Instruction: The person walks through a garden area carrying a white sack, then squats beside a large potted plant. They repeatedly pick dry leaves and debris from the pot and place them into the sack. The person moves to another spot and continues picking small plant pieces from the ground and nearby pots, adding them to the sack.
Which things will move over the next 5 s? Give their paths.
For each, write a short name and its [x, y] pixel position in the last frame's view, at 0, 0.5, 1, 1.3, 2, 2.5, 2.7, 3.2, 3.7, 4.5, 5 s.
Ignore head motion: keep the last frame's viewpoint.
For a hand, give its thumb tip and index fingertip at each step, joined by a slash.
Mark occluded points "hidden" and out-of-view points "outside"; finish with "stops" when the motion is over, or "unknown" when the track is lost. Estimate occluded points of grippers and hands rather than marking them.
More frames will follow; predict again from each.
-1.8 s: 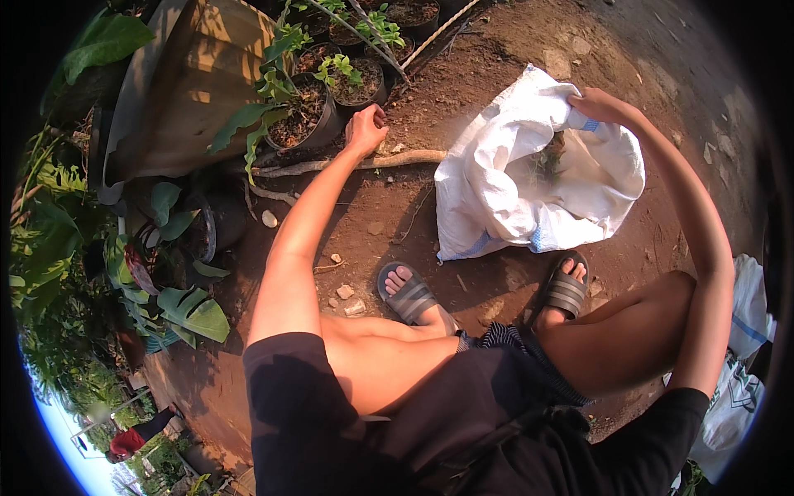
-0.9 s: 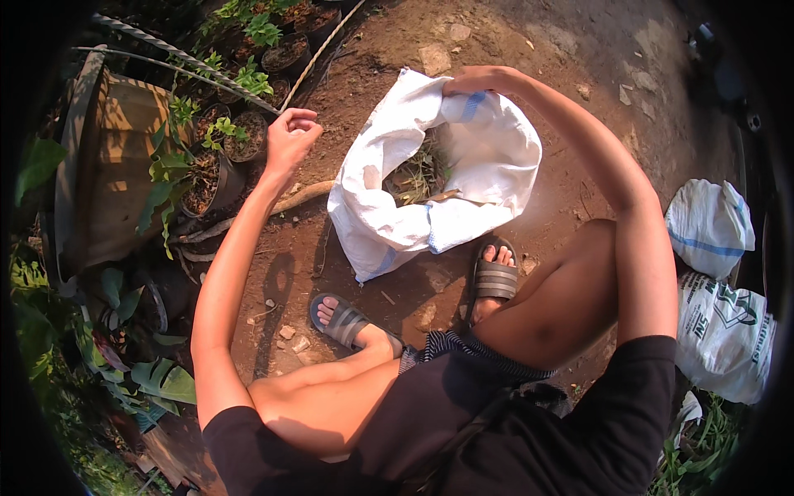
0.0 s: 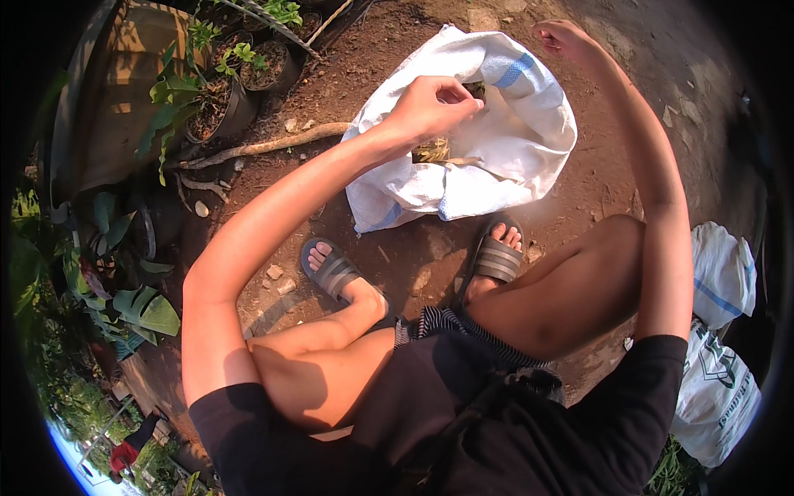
small thin dry twig: hidden hidden hidden hidden hidden hidden [222, 188] [368, 125] hidden hidden hidden
left hand: [482, 106]/[474, 110] [398, 59]/[407, 73] [275, 161]/[267, 167] [220, 204]/[215, 207] [223, 181]/[217, 178] [219, 186]/[216, 182] [222, 189]/[219, 191] [404, 151]/[396, 145] [386, 88]/[378, 88] [223, 176]/[219, 172] [221, 171]/[215, 171]
right hand: [530, 24]/[536, 32] [539, 22]/[539, 22] [545, 24]/[546, 30] [563, 53]/[562, 54] [552, 67]/[552, 64] [535, 78]/[535, 77] [530, 78]/[530, 78] [523, 73]/[523, 73] [519, 65]/[519, 67] [550, 60]/[552, 67] [550, 56]/[553, 64]

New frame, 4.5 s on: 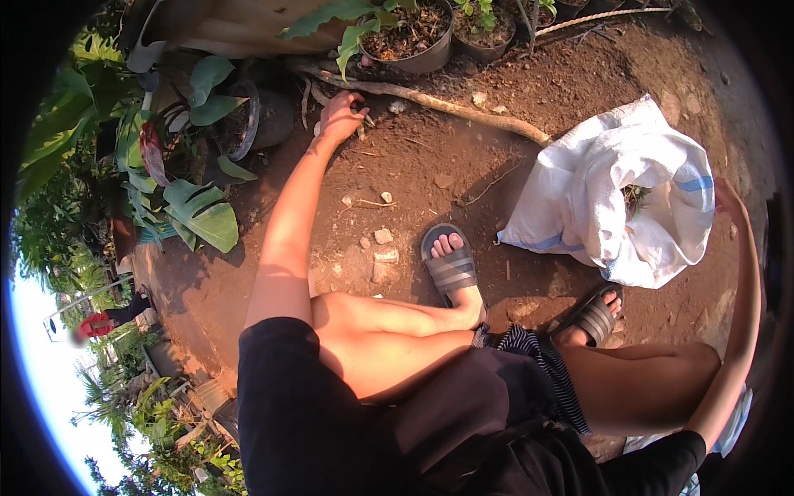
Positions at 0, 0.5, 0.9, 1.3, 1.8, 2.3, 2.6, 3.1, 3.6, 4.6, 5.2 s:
white woven sack with blue stripes: [617, 196] [620, 195] [620, 193] [630, 201] [611, 194] [613, 191] [616, 194] [616, 194] [616, 194] [617, 194] [632, 199]
left hand: [363, 109]/[359, 102] [364, 102]/[356, 99] [430, 167]/[421, 160] [635, 227]/[629, 214] [624, 158]/[616, 150] [352, 152]/[345, 150] [340, 141]/[335, 133] [348, 138]/[343, 136] [337, 145]/[335, 139] [592, 180]/[569, 170] [349, 68]/[351, 51]
right hand: [700, 169]/[697, 173] [702, 166]/[699, 172] [701, 166]/[697, 170] [700, 166]/[696, 168] [692, 142]/[689, 146] [701, 160]/[698, 165] [714, 183]/[713, 189] [716, 186]/[714, 193] [714, 186]/[714, 193] [711, 158]/[692, 177] [715, 166]/[701, 182]

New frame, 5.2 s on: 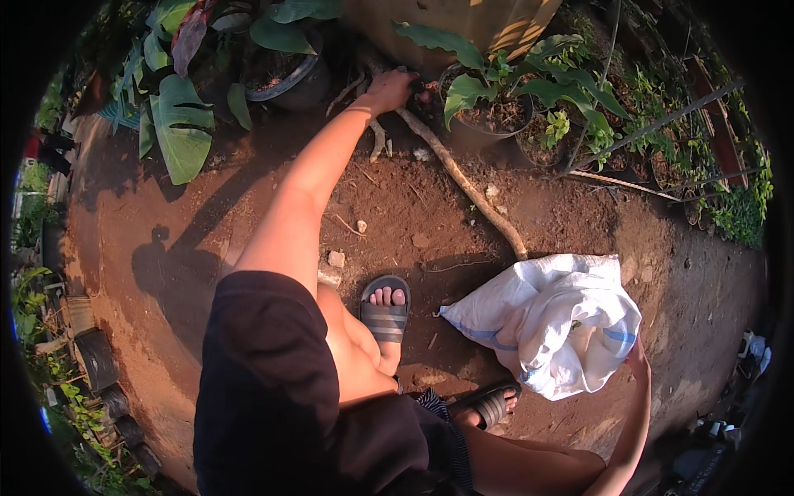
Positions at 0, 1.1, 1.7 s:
left hand: [404, 91]/[415, 78] [422, 91]/[418, 91] [436, 119]/[426, 125]

